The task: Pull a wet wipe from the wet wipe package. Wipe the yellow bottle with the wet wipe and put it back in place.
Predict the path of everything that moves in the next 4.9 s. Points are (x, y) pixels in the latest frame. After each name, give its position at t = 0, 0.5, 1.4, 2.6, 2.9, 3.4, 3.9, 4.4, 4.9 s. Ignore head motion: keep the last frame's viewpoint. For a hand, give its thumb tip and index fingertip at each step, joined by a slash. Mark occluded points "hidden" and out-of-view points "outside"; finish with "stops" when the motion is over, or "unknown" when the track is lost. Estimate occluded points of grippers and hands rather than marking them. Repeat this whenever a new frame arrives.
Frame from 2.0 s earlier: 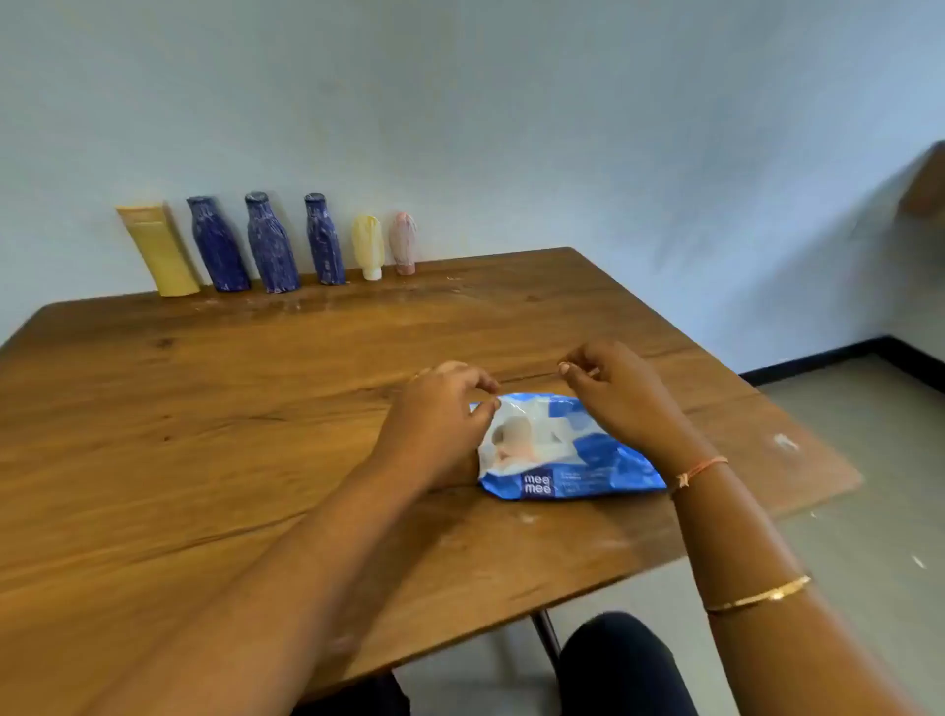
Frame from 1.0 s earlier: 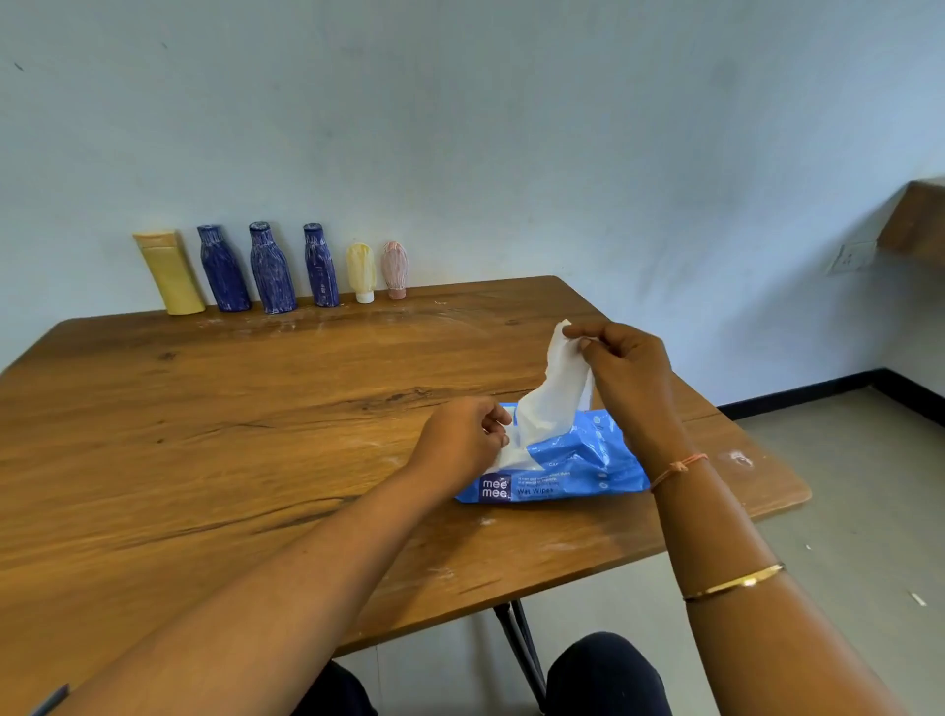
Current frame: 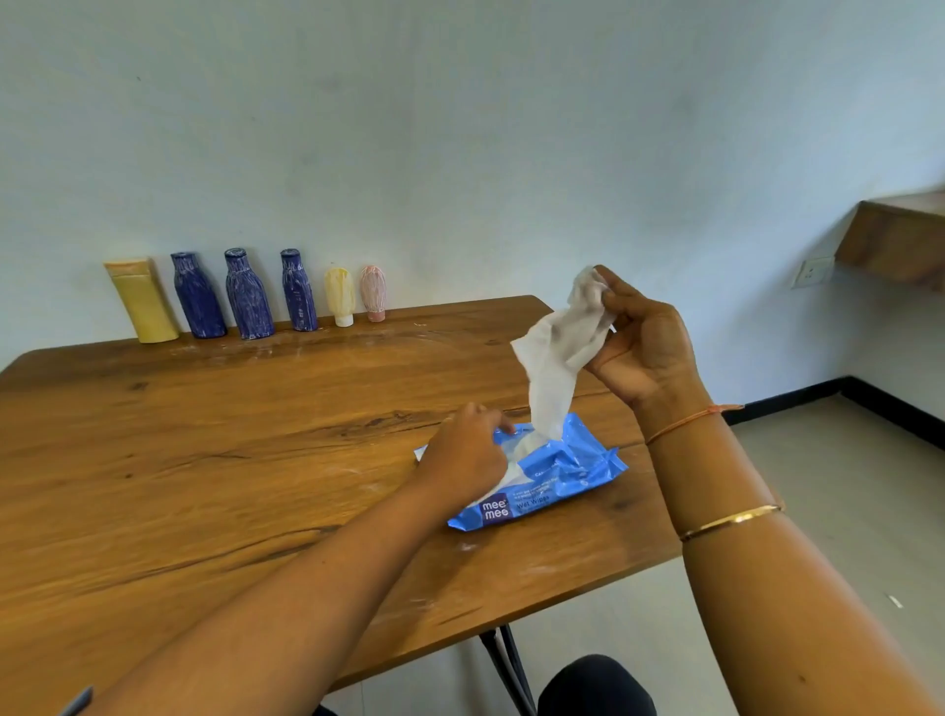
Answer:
white wet wipe: (560, 350) (541, 345) (306, 362) (325, 306) (321, 316) (326, 356) (360, 392) (277, 389) (266, 413)
flat yellow bottle: (143, 301) (143, 301) (143, 301) (144, 303) (137, 318) (221, 381) (283, 425) (288, 442) (312, 428)
left hand: (488, 436)/(516, 420) (491, 336)/(499, 350) (264, 337)/(247, 330) (129, 274)/(121, 258) (139, 299)/(120, 283) (155, 366)/(156, 345) (255, 434)/(228, 398) (276, 472)/(248, 410) (276, 466)/(254, 418)
right hand: (592, 303)/(598, 284) (593, 317)/(586, 289) (313, 352)/(309, 358) (326, 299)/(315, 295) (321, 311)/(307, 299) (331, 356)/(315, 321) (363, 397)/(368, 371) (283, 405)/(280, 372) (286, 451)/(266, 390)

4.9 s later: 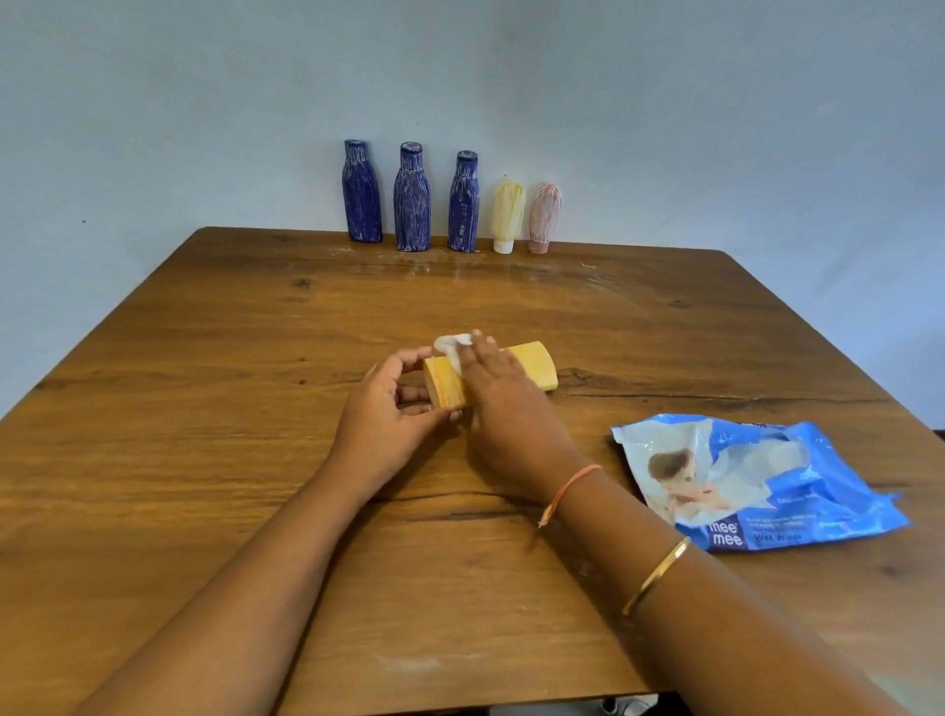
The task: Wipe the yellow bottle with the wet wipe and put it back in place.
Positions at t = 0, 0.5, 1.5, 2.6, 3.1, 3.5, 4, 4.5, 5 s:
white wet wipe: (453, 348) (525, 341) (461, 371) (458, 375) (444, 379) (480, 357) (477, 347) (502, 350) (509, 357)
right hand: (469, 396)/(457, 322) (527, 394)/(525, 319) (480, 417)/(465, 348) (485, 431)/(462, 357) (475, 438)/(445, 362) (494, 419)/(481, 340) (493, 401)/(481, 326) (518, 405)/(504, 328) (526, 409)/(516, 339)

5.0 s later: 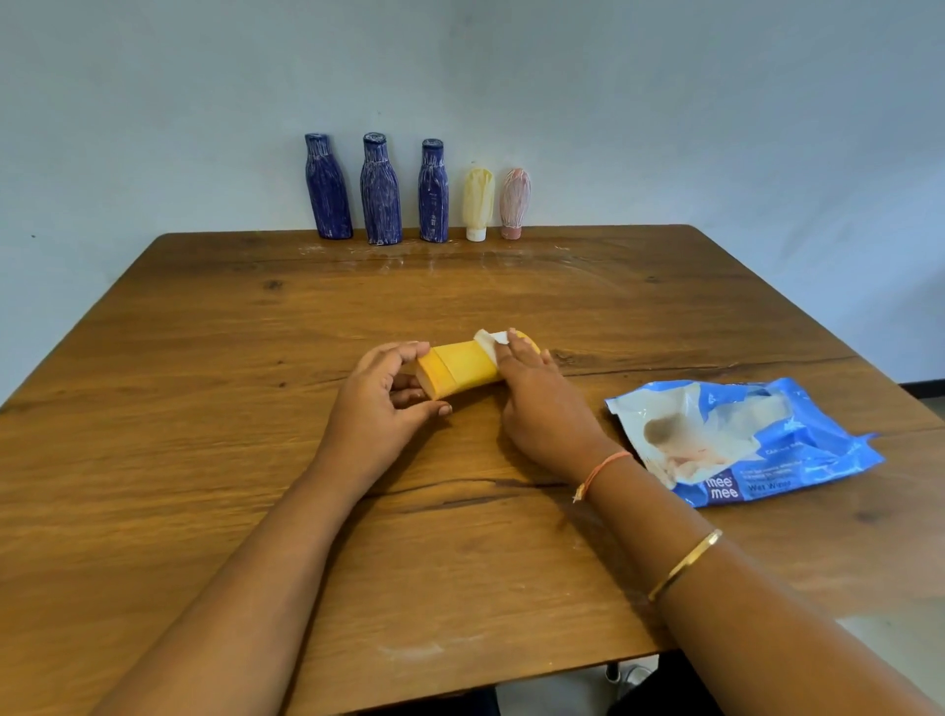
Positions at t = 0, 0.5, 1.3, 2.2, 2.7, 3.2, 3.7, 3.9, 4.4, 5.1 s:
white wet wipe: (490, 343) (520, 338) (445, 356) (517, 342) (436, 352) (433, 355) (492, 348) (428, 367) (454, 360) (452, 363)
flat yellow bottle: (477, 365) (477, 362) (504, 365) (489, 374) (505, 374) (505, 376) (495, 375) (499, 374) stops
left hand: (448, 406)/(431, 341) (450, 395)/(429, 345) (445, 383)/(430, 395) (460, 400)/(430, 331) (453, 409)/(439, 354) (449, 406)/(440, 357) (458, 407)/(438, 343) (445, 398)/(437, 342) (455, 411)/(436, 344) (451, 408)/(438, 345)
right hand: (510, 393)/(496, 325) (537, 390)/(526, 320) (466, 404)/(444, 331) (536, 386)/(524, 325) (457, 410)/(432, 335) (458, 418)/(434, 339) (504, 412)/(493, 331) (457, 435)/(424, 350) (458, 411)/(454, 345) (447, 410)/(451, 352)

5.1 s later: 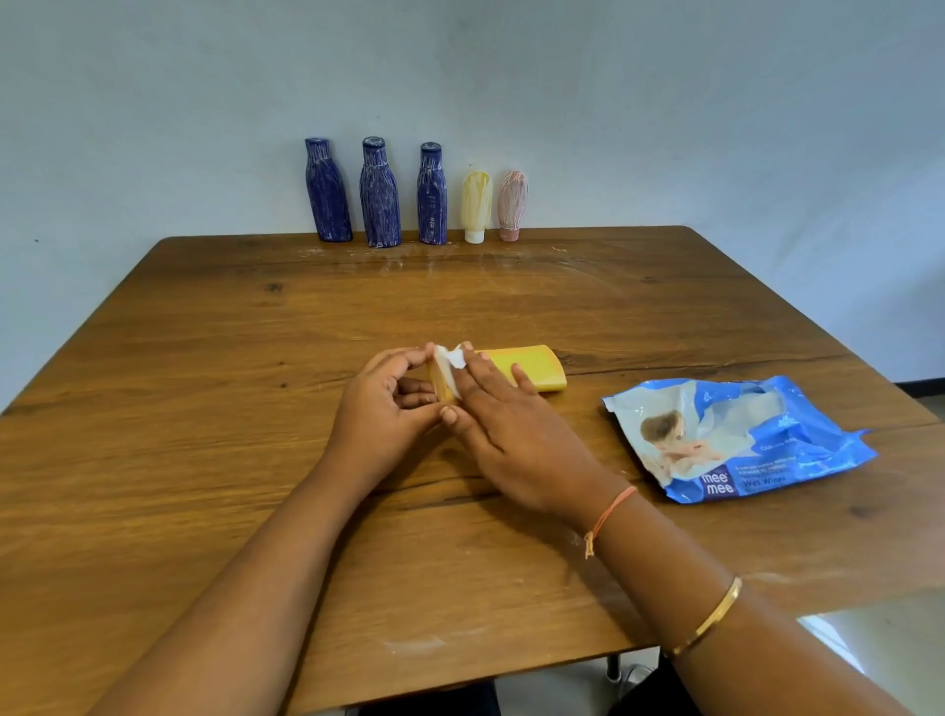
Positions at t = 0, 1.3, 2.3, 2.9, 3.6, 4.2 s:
white wet wipe: (450, 362) (512, 342) (419, 354) (442, 359) (473, 341) (500, 335)
flat yellow bottle: (501, 371) (472, 369) (493, 366) (478, 372) (467, 369) (454, 362)
left hand: (450, 407)/(437, 345) (455, 384)/(431, 367) (438, 383)/(428, 404) (432, 369)/(428, 397) (430, 364)/(432, 387) (422, 360)/(424, 361)
right hand: (446, 408)/(449, 352) (503, 381)/(511, 331) (414, 427)/(427, 341) (415, 442)/(439, 355) (446, 404)/(475, 336) (462, 378)/(498, 332)

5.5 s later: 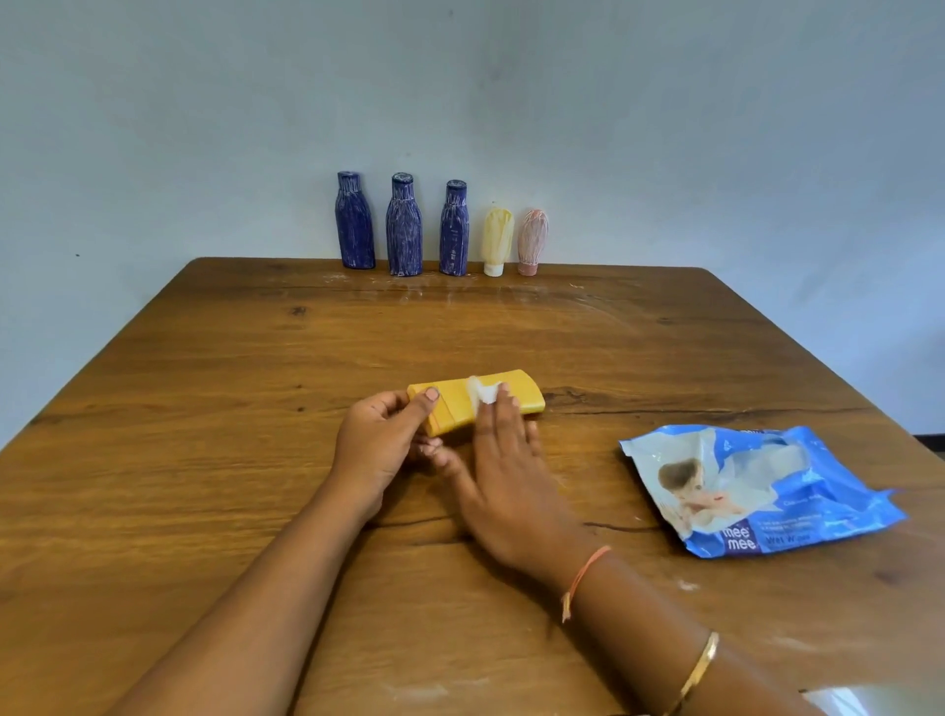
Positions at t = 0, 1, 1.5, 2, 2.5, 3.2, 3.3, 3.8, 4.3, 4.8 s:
white wet wipe: (483, 390) (513, 361) (490, 355) (533, 339) (493, 302) (473, 314) (471, 309) (477, 312) (467, 315) (481, 323)
flat yellow bottle: (475, 403) (476, 388) (458, 369) (506, 417) (512, 417) (493, 472) (494, 429) (491, 417) (501, 433) (501, 429)
left hand: (433, 389)/(436, 406) (461, 405)/(457, 373) (469, 379)/(457, 355) (484, 357)/(458, 325) (501, 343)/(533, 324) (476, 337)/(515, 321) (476, 335)/(513, 317) (462, 334)/(468, 301) (493, 346)/(532, 322) (472, 345)/(501, 331)
right hand: (438, 454)/(481, 390) (501, 398)/(512, 349) (465, 400)/(484, 329) (531, 341)/(500, 321) (520, 364)/(498, 291) (507, 372)/(482, 300) (508, 373)/(478, 300) (499, 374)/(480, 301) (515, 380)/(476, 307) (520, 384)/(484, 313)

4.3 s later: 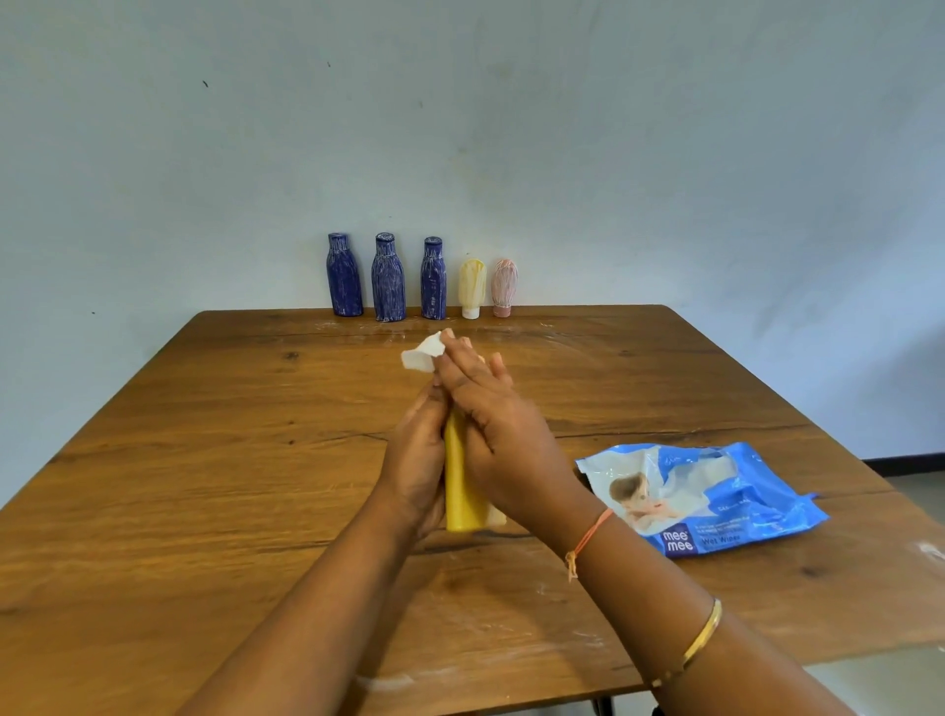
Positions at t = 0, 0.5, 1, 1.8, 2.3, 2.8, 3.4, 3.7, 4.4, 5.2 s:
white wet wipe: (424, 353) (436, 358) (465, 349) (456, 335) (487, 341) (442, 357) (434, 363) (485, 352) (490, 346) (439, 366)
left hand: (450, 378)/(482, 357) (433, 378)/(457, 365) (441, 382)/(458, 368) (435, 375)/(477, 388) (433, 374)/(466, 370) (433, 375)/(465, 369) (438, 382)/(463, 394) (444, 373)/(471, 379) (430, 378)/(459, 384) (456, 376)/(462, 355)
right hand: (464, 404)/(433, 346) (467, 407)/(441, 350) (477, 406)/(463, 339) (468, 398)/(458, 335) (491, 402)/(482, 339) (465, 413)/(448, 345) (459, 411)/(441, 348) (491, 400)/(479, 345) (498, 397)/(484, 339) (457, 418)/(434, 351)

